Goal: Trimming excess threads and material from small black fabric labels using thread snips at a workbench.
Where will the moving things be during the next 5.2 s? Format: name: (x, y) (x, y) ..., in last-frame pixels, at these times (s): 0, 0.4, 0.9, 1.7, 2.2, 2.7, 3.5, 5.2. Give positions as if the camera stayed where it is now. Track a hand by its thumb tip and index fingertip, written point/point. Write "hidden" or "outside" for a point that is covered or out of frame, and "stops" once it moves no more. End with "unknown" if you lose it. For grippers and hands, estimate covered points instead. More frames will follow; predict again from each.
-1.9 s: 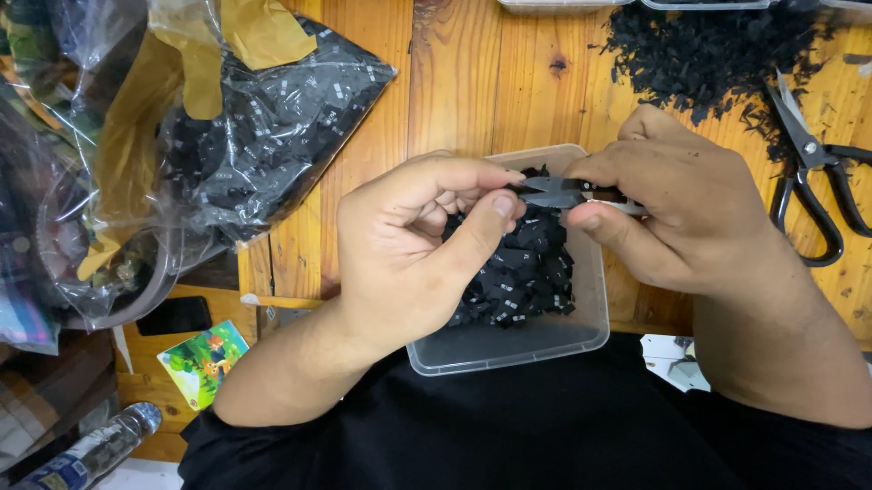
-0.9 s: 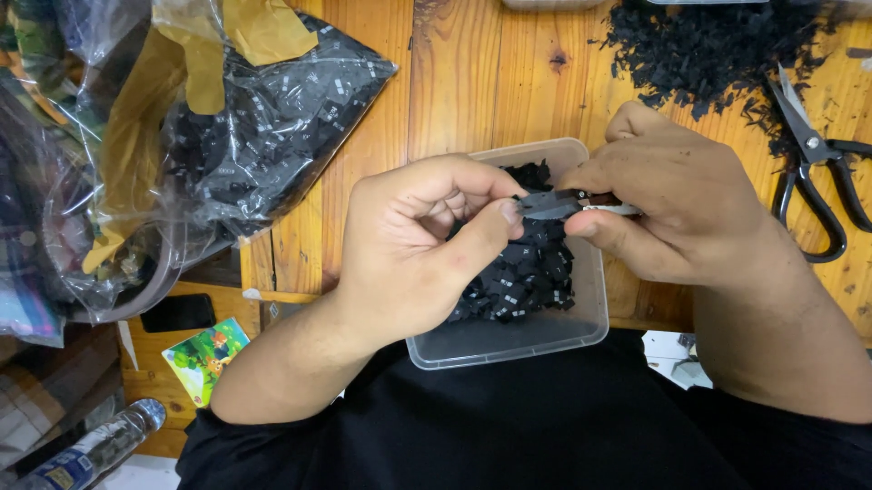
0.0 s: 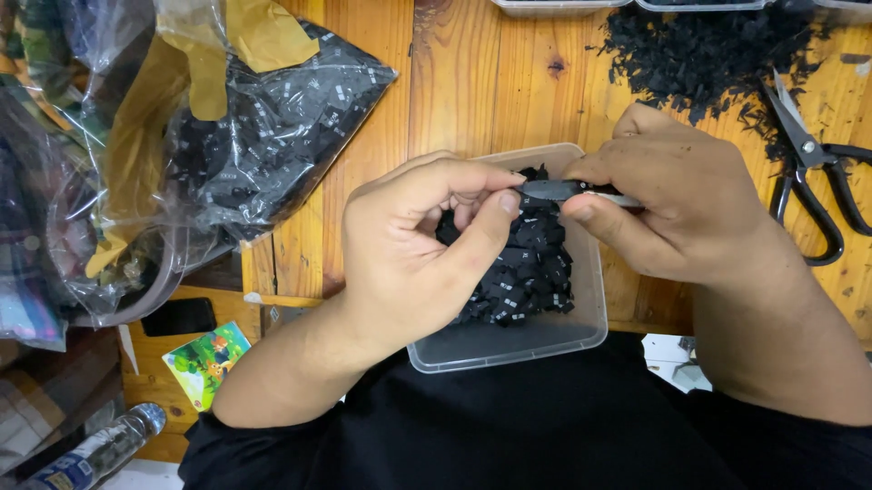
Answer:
black thread snips: (575, 191) (574, 192) (573, 189) (570, 156) (575, 119) (620, 53) (594, 97) hidden
clear plastic tub of black labels: (507, 263) (507, 263) (507, 263) (507, 263) (507, 263) (507, 263) (517, 226) (497, 219)
small black fabric label: (522, 189) (523, 190) (520, 190) (525, 160) (513, 159) (469, 144) hidden hidden
left hand: (514, 196)/(520, 181) (519, 199)/(521, 188) (515, 198)/(517, 187) (522, 169)/(531, 169) (508, 174)/(512, 152) (454, 156)/(461, 155) (403, 171)/(417, 150) (445, 212)/(440, 229)
right hand: (571, 211)/(559, 194) (567, 215)/(559, 189) (569, 214)/(559, 183) (565, 173)/(561, 170) (580, 122)/(567, 136) (606, 64)/(630, 39) (578, 106)/(599, 76) unknown

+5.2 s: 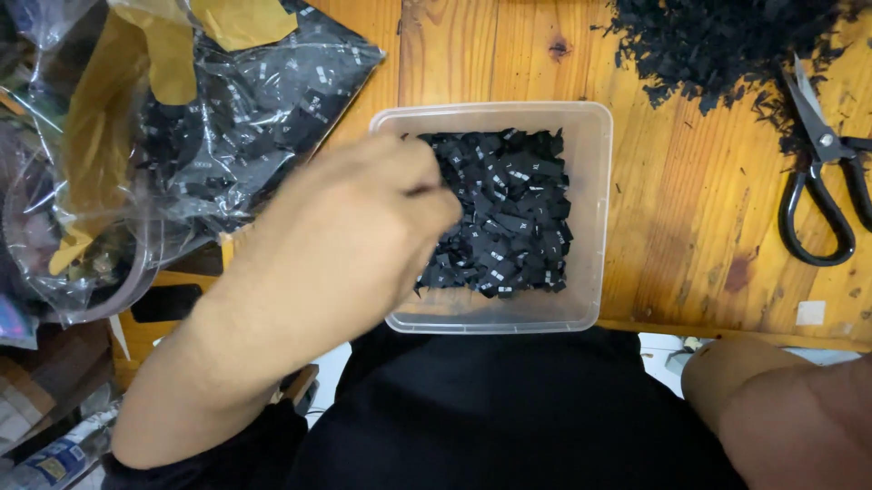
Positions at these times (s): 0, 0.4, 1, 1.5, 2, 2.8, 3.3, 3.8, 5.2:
black thread snips: hidden (826, 188) (831, 195) (664, 245) (671, 233) (713, 197) (664, 182) (665, 177) (683, 188)
small black fabric label: hidden hidden hidden (530, 247) (533, 226) (533, 210) hidden hidden hidden
left hand: (429, 212)/(425, 230) (427, 254)/(431, 274) (442, 250)/(457, 263) (526, 250)/(520, 242) (517, 232)/(517, 215) (505, 211)/(512, 206) (403, 75)/(387, 66) (494, 314)/(448, 264) (507, 224)/(502, 224)

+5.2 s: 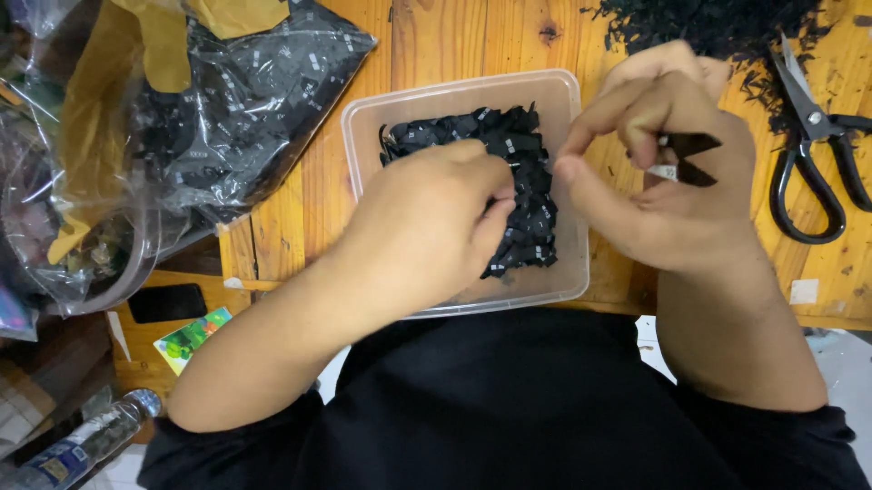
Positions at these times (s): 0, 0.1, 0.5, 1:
black thread snips: (673, 157) (656, 172) (656, 168) (657, 106)
small black fabric label: hidden (514, 189) (514, 169) hidden
left hand: (502, 203)/(497, 204) (502, 195)/(498, 207) (497, 166)/(502, 179) (396, 30)/(386, 36)
right hand: (567, 150)/(643, 170) (543, 183)/(634, 189) (542, 172)/(636, 183) (570, 113)/(638, 124)

